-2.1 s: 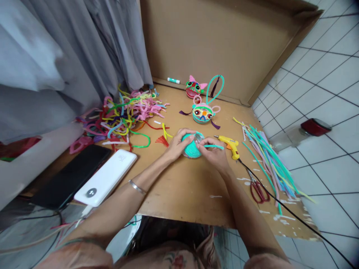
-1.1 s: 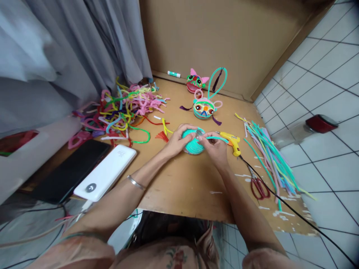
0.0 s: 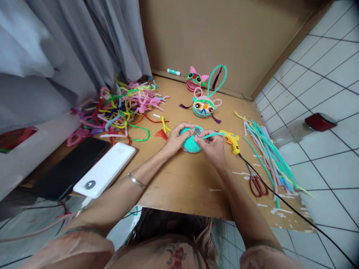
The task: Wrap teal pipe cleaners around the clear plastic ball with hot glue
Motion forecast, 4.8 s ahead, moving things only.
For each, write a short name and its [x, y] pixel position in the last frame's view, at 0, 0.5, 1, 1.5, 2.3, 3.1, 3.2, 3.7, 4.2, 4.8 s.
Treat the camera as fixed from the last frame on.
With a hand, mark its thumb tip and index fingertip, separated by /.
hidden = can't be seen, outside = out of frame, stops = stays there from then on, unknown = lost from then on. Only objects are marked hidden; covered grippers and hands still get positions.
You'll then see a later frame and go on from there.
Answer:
yellow hot glue gun: [232, 139] [232, 139] [232, 139] [232, 139] [232, 139] [232, 139] [232, 139] [232, 139] [228, 136] [227, 122]
left hand: [193, 131]/[194, 129] [191, 128]/[195, 129] [190, 133]/[194, 129] [190, 133]/[194, 129] [190, 133]/[194, 128] [193, 137]/[194, 128] [192, 137]/[194, 128] [197, 151]/[194, 127] [196, 146]/[193, 124] [195, 145]/[193, 123]
right hand: [194, 138]/[199, 139] [193, 137]/[200, 138] [194, 137]/[199, 139] [194, 138]/[199, 139] [195, 138]/[199, 139] [195, 138]/[199, 140] [195, 138]/[198, 140] [201, 141]/[199, 136] [223, 139]/[232, 142] [224, 129]/[232, 127]

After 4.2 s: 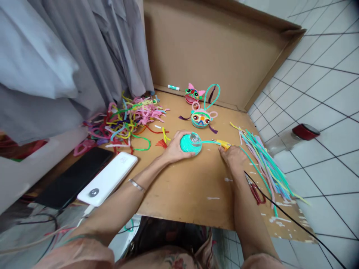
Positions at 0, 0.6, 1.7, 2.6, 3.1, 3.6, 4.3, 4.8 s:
teal pipe cleaner: [210, 142] [210, 143] [211, 144] [210, 135] [211, 135] [211, 136] [212, 138] [213, 140]
yellow hot glue gun: [224, 145] [222, 132] [214, 134] stops
right hand: [220, 147]/[229, 150] [220, 138]/[227, 136] [212, 141]/[220, 138] [210, 141]/[218, 140] [211, 140]/[219, 139] [213, 141]/[219, 139] stops

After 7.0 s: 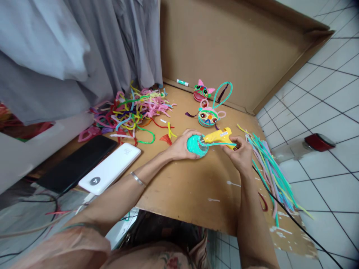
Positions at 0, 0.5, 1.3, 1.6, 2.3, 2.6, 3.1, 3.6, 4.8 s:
teal pipe cleaner: [220, 143] [220, 145] [220, 140] [220, 139] [218, 137] [221, 139] [221, 148] [219, 150] [214, 151]
yellow hot glue gun: [221, 136] [221, 137] [225, 136] [230, 141] [225, 143] [226, 145] [230, 148] stops
left hand: [198, 157]/[201, 136] [198, 157]/[201, 136] [198, 158]/[201, 136] [199, 157]/[200, 136] [199, 156]/[200, 135] [198, 157]/[201, 137] [197, 162]/[204, 141] [199, 165]/[205, 143] [198, 145]/[202, 142]
right hand: [222, 144]/[226, 142] [222, 145]/[226, 142] [223, 144]/[228, 142] [227, 145]/[232, 148] [221, 144]/[228, 140] [207, 143]/[208, 140] [204, 147]/[206, 150] [202, 149]/[205, 152] [198, 150]/[201, 153]

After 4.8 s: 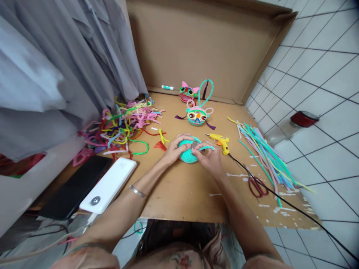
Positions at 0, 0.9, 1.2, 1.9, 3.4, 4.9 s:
teal pipe cleaner: [206, 147] [205, 152] [206, 151] [208, 149] [204, 137] [207, 144]
left hand: [190, 145]/[193, 142] [188, 146]/[192, 139] [190, 145]/[190, 138] [188, 144]/[193, 143] [195, 157]/[192, 136] [194, 159]/[193, 137]
right hand: [191, 149]/[194, 152] [189, 152]/[189, 144] [190, 151]/[189, 144] [191, 148]/[192, 141] [200, 143]/[200, 137] [195, 145]/[195, 147]

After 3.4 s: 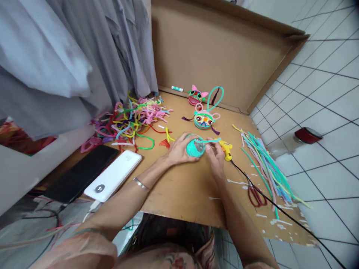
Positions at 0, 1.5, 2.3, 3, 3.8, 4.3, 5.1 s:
teal pipe cleaner: [210, 140] [212, 148] [209, 149] [208, 149] [205, 154] stops
left hand: [198, 160]/[198, 138] [197, 161]/[199, 139] [198, 160]/[199, 140] [196, 147]/[199, 140] [194, 147]/[197, 138] stops
right hand: [206, 146]/[206, 140] [201, 148]/[200, 150] [200, 150]/[199, 151] [198, 150]/[197, 152] [203, 156]/[203, 155] [201, 153]/[200, 154] [201, 153]/[202, 148]

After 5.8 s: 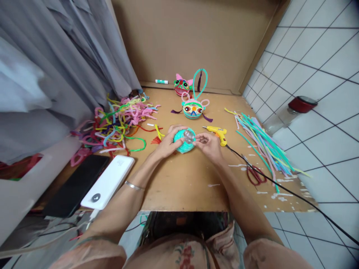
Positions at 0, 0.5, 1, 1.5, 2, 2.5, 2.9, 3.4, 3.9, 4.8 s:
teal pipe cleaner: [196, 140] [196, 141] [197, 141] [197, 140] [197, 139] [197, 139] [198, 139] [198, 139] [198, 138] [200, 128]
left hand: [184, 139]/[187, 129] [184, 139]/[187, 129] [184, 139]/[187, 127] [183, 138]/[185, 131] [184, 138]/[186, 132] [187, 142]/[185, 127] [187, 142]/[188, 129] [187, 143]/[188, 129] [190, 150]/[188, 129] [191, 149]/[189, 130]

